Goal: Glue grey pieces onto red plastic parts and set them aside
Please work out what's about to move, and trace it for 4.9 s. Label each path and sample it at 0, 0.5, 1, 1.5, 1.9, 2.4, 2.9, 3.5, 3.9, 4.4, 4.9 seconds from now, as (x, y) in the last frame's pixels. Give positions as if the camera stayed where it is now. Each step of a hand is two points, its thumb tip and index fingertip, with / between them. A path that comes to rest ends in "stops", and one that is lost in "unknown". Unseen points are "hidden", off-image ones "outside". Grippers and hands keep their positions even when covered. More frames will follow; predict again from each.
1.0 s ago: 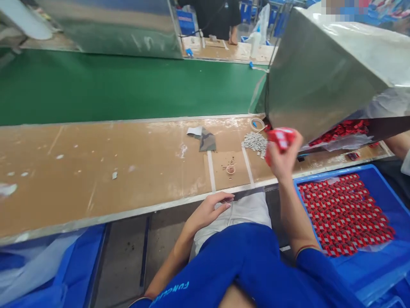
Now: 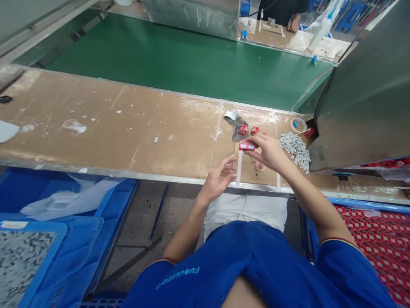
red plastic toy cab: (247, 145) (253, 177) (251, 179) (253, 179) (253, 180) (252, 179) (252, 179) (252, 180) (252, 182) (253, 184) (251, 185)
red plastic toy cab: (253, 132) (263, 137) stops
thin glue applicator stick: (263, 162) (263, 162) (263, 161) (265, 172) (261, 176) (267, 167) (264, 163) stops
small grey plastic piece: hidden hidden hidden hidden hidden hidden hidden (293, 164) (279, 174) (258, 180) (256, 183)
left hand: (237, 175)/(237, 159) (258, 183)/(255, 173) (255, 185)/(254, 176) (256, 184)/(255, 176) (255, 184)/(255, 177) (257, 184)/(255, 177) (256, 185)/(254, 176) (256, 186)/(255, 177) (254, 186)/(258, 173) (255, 187)/(257, 178) (253, 187)/(257, 182)
right hand: (244, 150)/(243, 143) (268, 170)/(271, 162) (267, 161)/(267, 163) (270, 169)/(272, 171) (262, 175)/(263, 178) (271, 167)/(270, 169) (292, 162)/(288, 159) (295, 165)/(291, 165) (279, 174)/(279, 172) (259, 180)/(257, 181) (259, 185)/(254, 187)

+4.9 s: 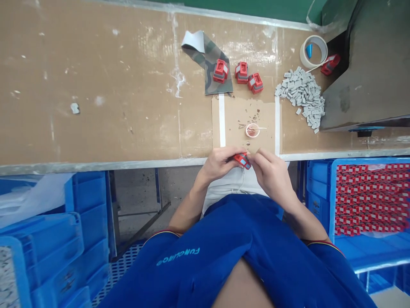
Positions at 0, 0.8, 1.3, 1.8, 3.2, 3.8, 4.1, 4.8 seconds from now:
red plastic toy cab: (242, 160) (242, 150) (241, 150) (241, 153) hidden hidden hidden hidden
red plastic toy cab: (242, 72) (242, 72) (242, 72) (242, 72) (237, 103) (233, 150) (235, 149) (241, 149)
thin glue applicator stick: (258, 128) (258, 128) (258, 128) (258, 128) (258, 128) (258, 128) (257, 126) (254, 145)
left hand: (245, 162)/(249, 154) (245, 162)/(247, 141) (243, 160)/(247, 145) (245, 164)/(249, 148) (237, 118)/(230, 100) (242, 157)/(241, 139) (243, 158)/(242, 142) (247, 155)/(244, 146)
right hand: (251, 159)/(245, 162) (251, 156)/(246, 154) (247, 157)/(245, 161) (246, 159)/(247, 165) outside (261, 132)/(261, 122) (260, 124)/(259, 126) (262, 145)/(264, 145)

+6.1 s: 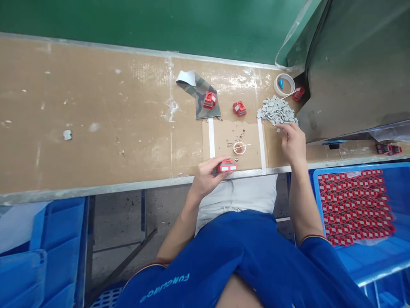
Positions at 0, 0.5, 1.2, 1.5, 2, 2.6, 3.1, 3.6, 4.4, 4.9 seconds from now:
small grey plastic piece: (279, 130) (274, 138) (234, 168) (232, 171) (235, 171) (231, 169) (231, 169) (231, 169) (231, 168) (227, 174)
left hand: (232, 172)/(230, 159) (230, 174)/(234, 158) (231, 176)/(234, 164) (230, 176)/(234, 167) (233, 184)/(233, 161) (231, 177)/(231, 164) (231, 179)/(231, 165) (230, 180)/(230, 164) (226, 180)/(227, 164) (225, 179)/(226, 163)
right hand: (280, 131)/(271, 129) (274, 141)/(274, 142) (236, 169)/(235, 173) (235, 174)/(231, 177) (237, 174)/(234, 174) (231, 172)/(230, 174) (232, 175)/(233, 179) (232, 175)/(232, 180) (230, 180)/(228, 179) (231, 176)/(230, 180)

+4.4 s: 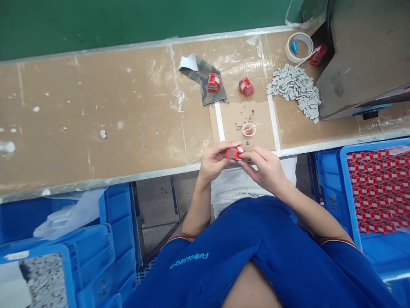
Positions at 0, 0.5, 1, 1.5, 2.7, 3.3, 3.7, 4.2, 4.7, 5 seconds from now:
red plastic toy cab: (213, 83) (213, 83) (213, 83) (213, 83) (211, 77) (208, 129) (224, 147) (237, 151) stops
thin glue applicator stick: (252, 127) (252, 127) (252, 127) (252, 127) (252, 127) (252, 127) (254, 126) (251, 125) (257, 132) (248, 144)
left hand: (237, 162)/(236, 146) (236, 161)/(236, 146) (241, 161)/(239, 146) (239, 161)/(242, 149) (226, 80)/(219, 54) (203, 121)/(213, 118) (225, 156)/(228, 139) (241, 156)/(239, 144) (245, 158)/(241, 148) (245, 158)/(241, 150)
right hand: (240, 161)/(239, 161) (241, 158)/(241, 162) (245, 157)/(245, 163) (244, 160)/(246, 165) outside outside/(406, 121) (258, 132)/(260, 124) (255, 123)/(255, 126) (266, 127)/(267, 132) (253, 144)/(255, 146)

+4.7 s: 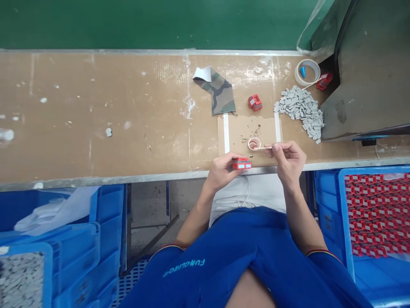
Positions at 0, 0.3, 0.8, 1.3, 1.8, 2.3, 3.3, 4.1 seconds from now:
thin glue applicator stick: (263, 148) (253, 159) (250, 160) (260, 142) stops
small grey plastic piece: hidden hidden hidden hidden (318, 142) (310, 148) (246, 165) (246, 168)
right hand: (272, 145)/(272, 149) (259, 160)/(259, 162) (254, 160)/(255, 163) (268, 141)/(266, 145) (322, 144)/(316, 138) (312, 152)/(307, 148) (249, 164)/(245, 166) (249, 169)/(244, 171)

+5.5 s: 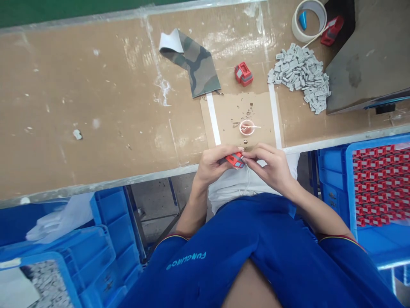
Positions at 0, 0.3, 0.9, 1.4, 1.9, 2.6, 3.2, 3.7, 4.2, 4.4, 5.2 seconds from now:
red plastic toy cab: (235, 160) (232, 153) (229, 153) (229, 150) (230, 150) (229, 149) (229, 148) (229, 151) (231, 155) (232, 155) (232, 152)
small grey plastic piece: (242, 157) (239, 155) (237, 152) (236, 152) (237, 154) (236, 152) (237, 149) (236, 151) (236, 157) (238, 157) (238, 153)
left hand: (241, 165)/(243, 151) (237, 162)/(237, 143) (236, 162)/(237, 143) (237, 160)/(236, 141) (236, 160)/(237, 141) (235, 158)/(236, 140) (235, 157)/(237, 139) (233, 160)/(233, 139) (231, 162)/(237, 142) (234, 164)/(239, 145) (236, 162)/(239, 142)
right hand: (244, 158)/(242, 161) (242, 154)/(239, 157) (238, 155)/(233, 155) (239, 154)/(235, 155) (240, 153)/(239, 158) (239, 153)/(239, 156) (240, 152)/(235, 157) (240, 153)/(233, 154) (234, 161)/(239, 161) (232, 161)/(241, 162) (239, 156)/(239, 162)

